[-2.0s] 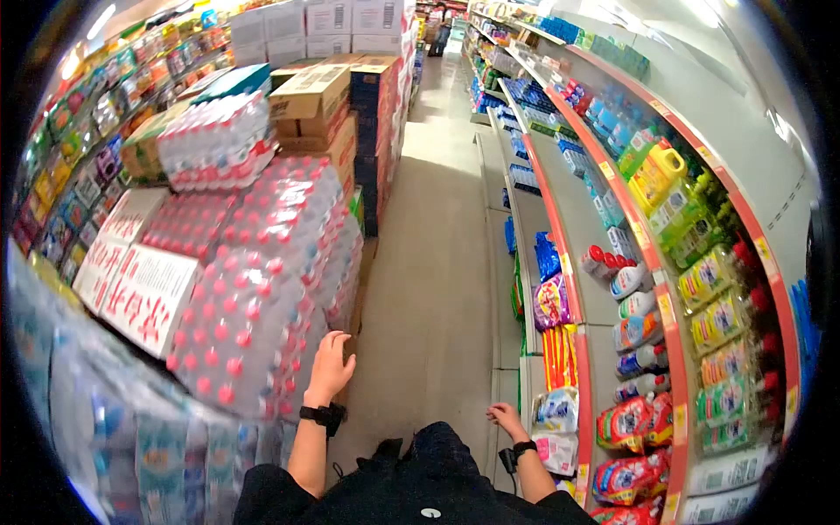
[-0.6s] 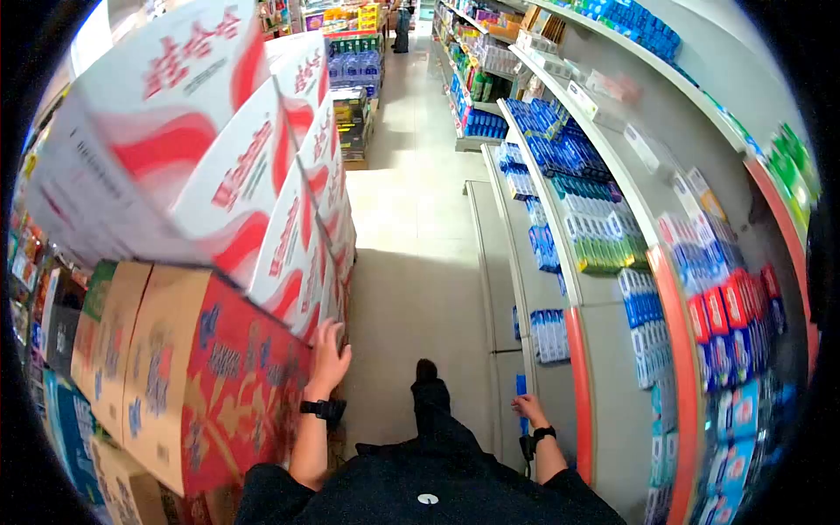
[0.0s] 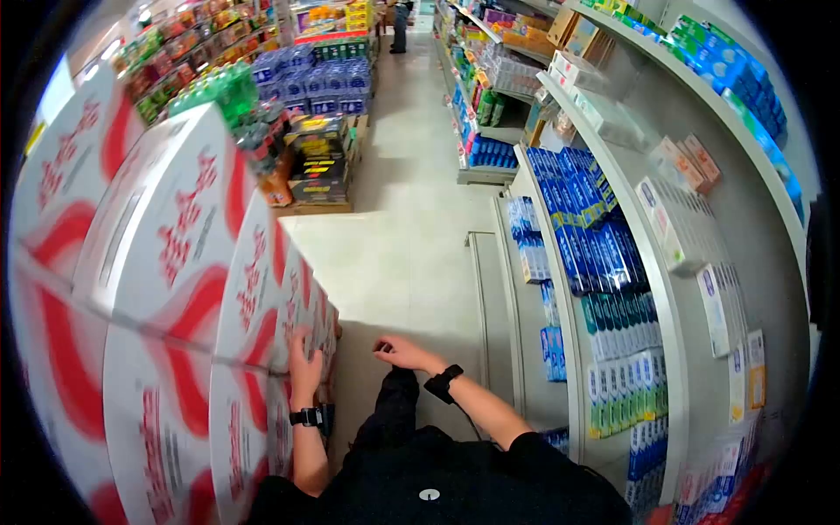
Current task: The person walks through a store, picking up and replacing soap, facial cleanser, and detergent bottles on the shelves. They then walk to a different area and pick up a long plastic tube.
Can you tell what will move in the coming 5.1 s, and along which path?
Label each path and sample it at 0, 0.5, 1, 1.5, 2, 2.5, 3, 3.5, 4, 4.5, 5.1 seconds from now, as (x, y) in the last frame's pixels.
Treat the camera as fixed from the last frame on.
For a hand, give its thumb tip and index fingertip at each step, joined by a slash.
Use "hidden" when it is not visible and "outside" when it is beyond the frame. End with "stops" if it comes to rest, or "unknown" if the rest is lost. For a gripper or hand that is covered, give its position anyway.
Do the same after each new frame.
left hand: (317, 350)/(307, 329) (404, 183)/(409, 172) (422, 113)/(426, 109) (438, 68)/(443, 67) (467, 54)/(474, 50) (484, 43)/(492, 42) (492, 42)/(497, 43) (484, 44)/(490, 42) (490, 52)/(494, 52) stops
right hand: (375, 351)/(377, 347) (481, 221)/(481, 223) (473, 125)/(473, 127) (475, 89)/(481, 93) (480, 58)/(487, 58) (489, 42)/(499, 46) (497, 43)/(501, 52) (489, 49)/(500, 54) (483, 57)/(488, 56) (487, 57)/(495, 56) (485, 62)/(492, 65)

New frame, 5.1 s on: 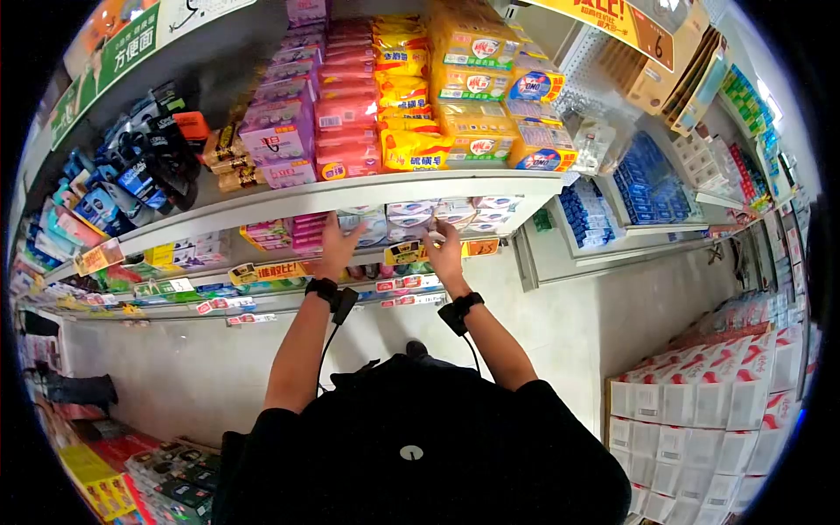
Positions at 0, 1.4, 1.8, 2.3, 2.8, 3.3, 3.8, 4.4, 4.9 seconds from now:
left hand: (365, 225)/(341, 203) (365, 218)/(346, 202) (359, 227)/(338, 206) (309, 233)/(307, 221) (223, 174)/(212, 148) (178, 235)/(169, 214) (131, 241)/(122, 228) (130, 238)/(125, 228) (105, 228)/(86, 221)
right hand: (423, 236)/(437, 221) (421, 244)/(428, 223) (429, 248)/(433, 229) (446, 244)/(443, 234) (405, 237)/(398, 233) (279, 273)/(271, 268) (194, 237)/(194, 227) (184, 172)/(195, 151) (123, 220)/(119, 209)

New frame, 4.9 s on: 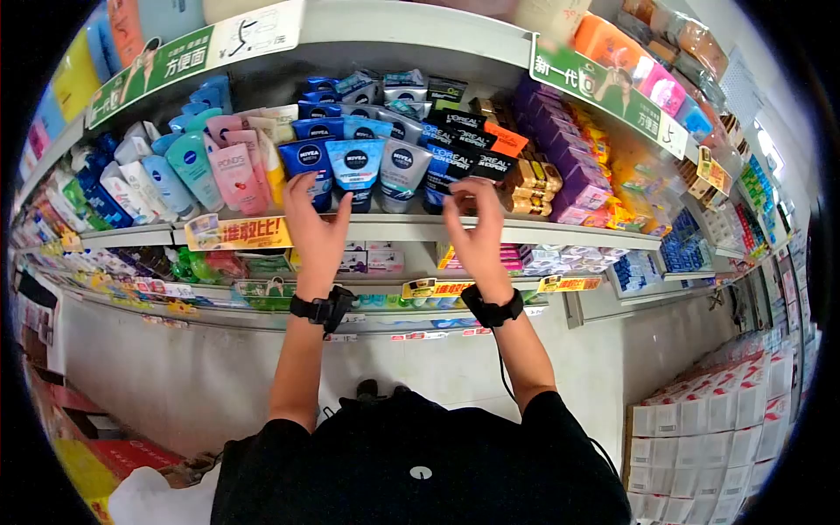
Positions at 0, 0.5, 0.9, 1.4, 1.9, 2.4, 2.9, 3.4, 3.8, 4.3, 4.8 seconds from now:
left hand: (345, 195)/(314, 173) (262, 198)/(234, 189) (245, 199)/(227, 187) (231, 203)/(219, 194) (206, 200)/(190, 191) (211, 206)/(198, 204) (212, 205)/(204, 204) (211, 204)/(203, 204) (213, 206)/(202, 202) (320, 238)/(314, 235) (352, 281)/(348, 263)
right hand: (447, 200)/(455, 187) (344, 204)/(345, 190) (247, 160)/(246, 140) (208, 147)/(217, 133) (223, 137)/(227, 128) (216, 118)/(227, 106) (214, 109)/(221, 101) (209, 126)/(225, 112) (271, 149)/(274, 137) (419, 241)/(419, 231) (391, 271)/(411, 255)

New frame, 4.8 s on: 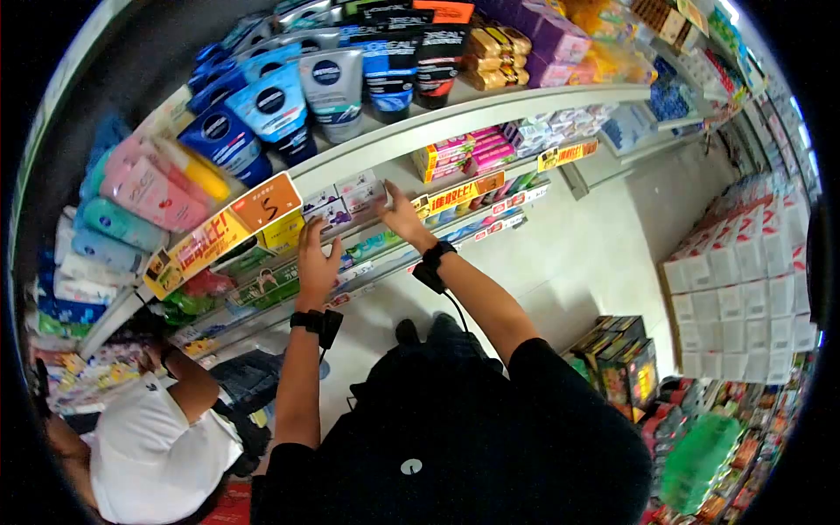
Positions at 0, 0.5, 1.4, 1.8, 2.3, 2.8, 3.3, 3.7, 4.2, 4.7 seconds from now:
left hand: (337, 238)/(324, 220) (342, 235)/(324, 199) (369, 199)/(349, 176) (444, 129)/(438, 127) (446, 148)/(429, 130) (517, 124)/(509, 103) (510, 87)/(475, 50) (497, 77)/(468, 44) stops
right hand: (374, 207)/(389, 181) (372, 208)/(386, 178) (464, 148)/(483, 132) (464, 125)/(464, 118) (471, 122)/(470, 108) (558, 106)/(559, 96) (541, 108)/(541, 86) (544, 92)/(542, 70) (502, 53)/(480, 28) (498, 59)/(473, 24)

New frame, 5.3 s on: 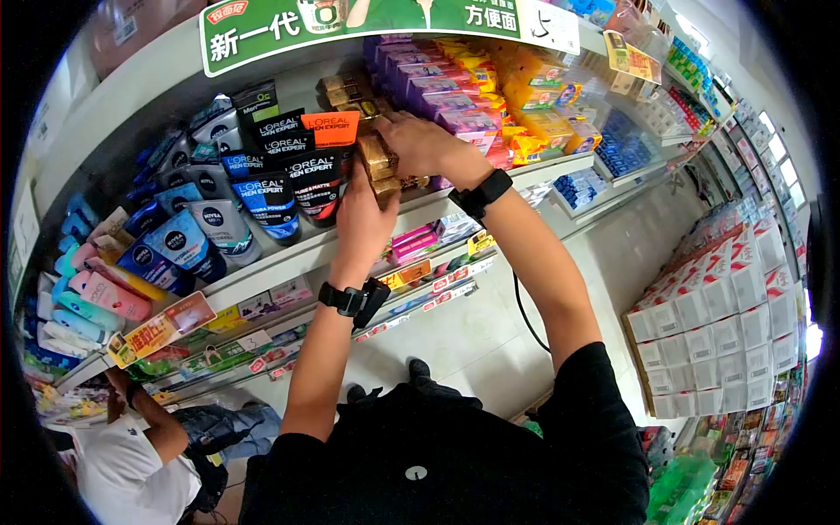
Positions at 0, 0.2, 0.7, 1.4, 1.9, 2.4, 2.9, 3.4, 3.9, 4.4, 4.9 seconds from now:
left hand: (396, 195)/(360, 155) (396, 193)/(356, 153) (391, 219)/(374, 183) (294, 233)/(258, 219) (298, 231)/(260, 225) (253, 237)/(244, 257) (254, 230)/(257, 249) (256, 237)/(256, 253) (256, 237)/(257, 254) (259, 237)/(258, 259) (266, 237)/(256, 239)
right hand: (401, 164)/(377, 126) (401, 163)/(375, 125) (368, 152)/(367, 125) (334, 172)/(344, 166) (329, 173)/(340, 166) (273, 167)/(275, 154) (270, 152)/(271, 146) (270, 144)/(269, 137) (301, 137)/(296, 126) (335, 121)/(326, 115) (336, 151)/(341, 136)

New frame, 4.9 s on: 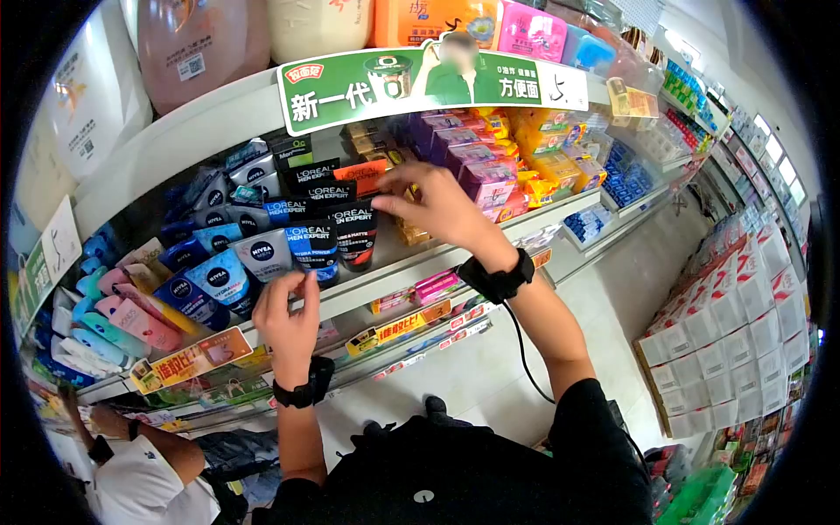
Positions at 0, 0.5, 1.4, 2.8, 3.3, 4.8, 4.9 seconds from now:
left hand: (310, 278)/(301, 280) (307, 225)/(300, 218) (412, 253)/(406, 237) (430, 227)/(426, 195) stops
right hand: (380, 203)/(382, 188) (375, 205)/(373, 198) (471, 196)/(515, 161) (514, 207)/(521, 188) (520, 221)/(528, 200) (522, 152)/(524, 140) (535, 163)/(536, 153)

